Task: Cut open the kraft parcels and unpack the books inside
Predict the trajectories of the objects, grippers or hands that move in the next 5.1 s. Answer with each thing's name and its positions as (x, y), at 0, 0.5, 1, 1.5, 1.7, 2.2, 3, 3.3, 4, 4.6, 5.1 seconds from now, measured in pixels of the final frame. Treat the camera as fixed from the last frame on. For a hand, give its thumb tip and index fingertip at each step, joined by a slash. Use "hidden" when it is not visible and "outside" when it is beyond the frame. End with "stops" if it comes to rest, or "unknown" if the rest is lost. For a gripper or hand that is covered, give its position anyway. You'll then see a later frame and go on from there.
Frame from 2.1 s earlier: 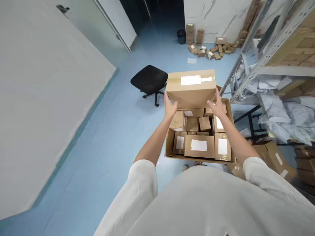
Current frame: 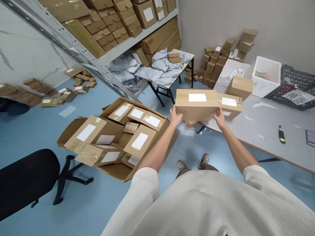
large flat kraft box with white label: (197, 105) (218, 105) (227, 104) (226, 103) (224, 104) (222, 108) (220, 114) (220, 111) (219, 110) (216, 106) (221, 100)
left hand: (182, 116)/(177, 103) (202, 114)/(199, 102) (210, 106)/(209, 98) (228, 100)/(228, 94) (231, 104)/(229, 95) (230, 114)/(226, 96) (219, 118)/(218, 109) (219, 112)/(217, 108) (221, 129)/(218, 114) (213, 125)/(216, 109) (212, 114)/(220, 107)
right hand: (211, 113)/(212, 106) (232, 114)/(234, 108) (241, 114)/(244, 111) (238, 103)/(240, 98) (235, 103)/(236, 96) (232, 109)/(234, 101) (224, 123)/(225, 116) (219, 122)/(218, 114) (220, 124)/(221, 115) (218, 115)/(217, 108) (221, 109)/(224, 105)

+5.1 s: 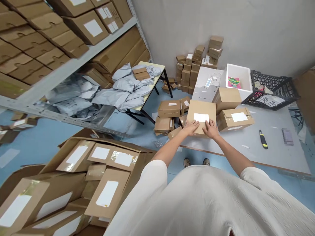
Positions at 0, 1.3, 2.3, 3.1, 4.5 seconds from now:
medium kraft box with white labels: (236, 119) (236, 119) (235, 122) (236, 128) (227, 123)
left hand: (195, 135)/(201, 124) (210, 128)/(213, 122) (227, 125)/(225, 112) (231, 128)/(230, 123) (233, 133)/(224, 126)
right hand: (203, 128)/(205, 121) (216, 124)/(217, 119) (241, 127)/(247, 114) (246, 127)/(248, 123) (240, 128)/(237, 123)

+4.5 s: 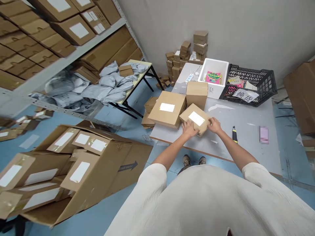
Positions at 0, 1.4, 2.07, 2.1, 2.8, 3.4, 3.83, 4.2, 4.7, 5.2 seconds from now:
medium kraft box with white labels: (195, 119) (190, 117) stops
small taped kraft box: (197, 94) (197, 94) (197, 92) (197, 92) (220, 102) (215, 124) (212, 122) (212, 121) (211, 122) (216, 121)
left hand: (199, 130)/(194, 123) (185, 122)/(190, 117) (191, 103)/(190, 93) (191, 103)/(191, 92) (208, 113)/(212, 103) (211, 123)/(212, 117) (208, 135)/(210, 128) (210, 135)/(211, 128) (215, 135)/(213, 127) (221, 134)/(217, 125)
right hand: (209, 125)/(208, 120) (198, 128)/(196, 124) (202, 104)/(205, 97) (202, 103)/(205, 96) (221, 113)/(232, 106) (223, 123)/(224, 120) (219, 131)/(219, 123) (217, 132)/(219, 123) (218, 119)/(220, 111) (224, 120)/(229, 115)

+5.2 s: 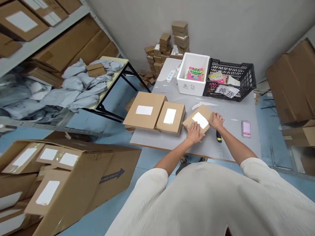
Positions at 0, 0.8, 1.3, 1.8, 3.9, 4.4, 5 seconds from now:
small taped kraft box: (199, 121) (205, 125) (205, 126) (205, 121) (205, 120) (204, 123) (204, 126)
left hand: (204, 134)/(200, 124) (201, 128)/(202, 120) (198, 123)/(196, 112) (195, 117)/(194, 107) (195, 117)/(193, 111) (191, 124)/(189, 117) (196, 122)/(194, 112)
right hand: (208, 119)/(212, 113) (213, 127)/(221, 121) (216, 127)/(220, 116) (214, 121)/(224, 110) (214, 123)/(221, 115) (214, 130)/(221, 123) (214, 126)/(219, 117)

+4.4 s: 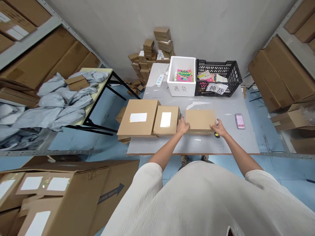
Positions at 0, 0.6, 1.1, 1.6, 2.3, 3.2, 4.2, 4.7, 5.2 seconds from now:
small taped kraft box: (200, 121) (201, 124) (201, 120) (201, 120) (200, 121) (202, 116) (195, 116) (193, 115) (204, 120)
left hand: (188, 124)/(184, 118) (193, 121)/(189, 112) (192, 116)/(186, 106) (188, 118)/(186, 113) (201, 129)/(201, 119) (197, 116)/(199, 112) (205, 116)/(203, 109) (194, 112)/(193, 106) (192, 120)/(192, 112)
right hand: (210, 126)/(216, 119) (210, 123)/(214, 114) (210, 117)/(217, 108) (214, 118)/(216, 116) (213, 123)/(212, 119) (209, 115)/(213, 110) (209, 114)/(207, 109) (206, 121)/(209, 117) unknown

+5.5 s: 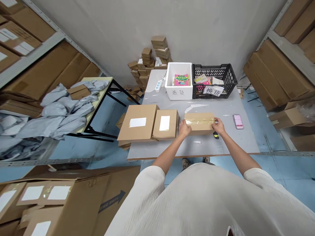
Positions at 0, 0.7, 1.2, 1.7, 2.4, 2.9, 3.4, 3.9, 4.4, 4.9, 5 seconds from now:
black and yellow utility knife: (216, 134) (216, 134) (213, 129) (215, 130) (218, 113) (196, 120) (195, 120) (194, 120) (194, 121) (202, 120) (204, 120)
left hand: (189, 127)/(187, 120) (195, 129)/(193, 122) (194, 129)/(191, 122) (193, 129)/(190, 122) (192, 129)/(193, 125) stops
right hand: (212, 124)/(213, 118) (219, 130)/(219, 128) (213, 136)/(216, 133) (217, 136)/(218, 132) (220, 117)/(219, 117) (201, 121)/(198, 120) (199, 121)/(197, 119) (199, 121)/(197, 120) (200, 121)/(198, 121) (206, 120)/(205, 120) (208, 120)/(206, 120)

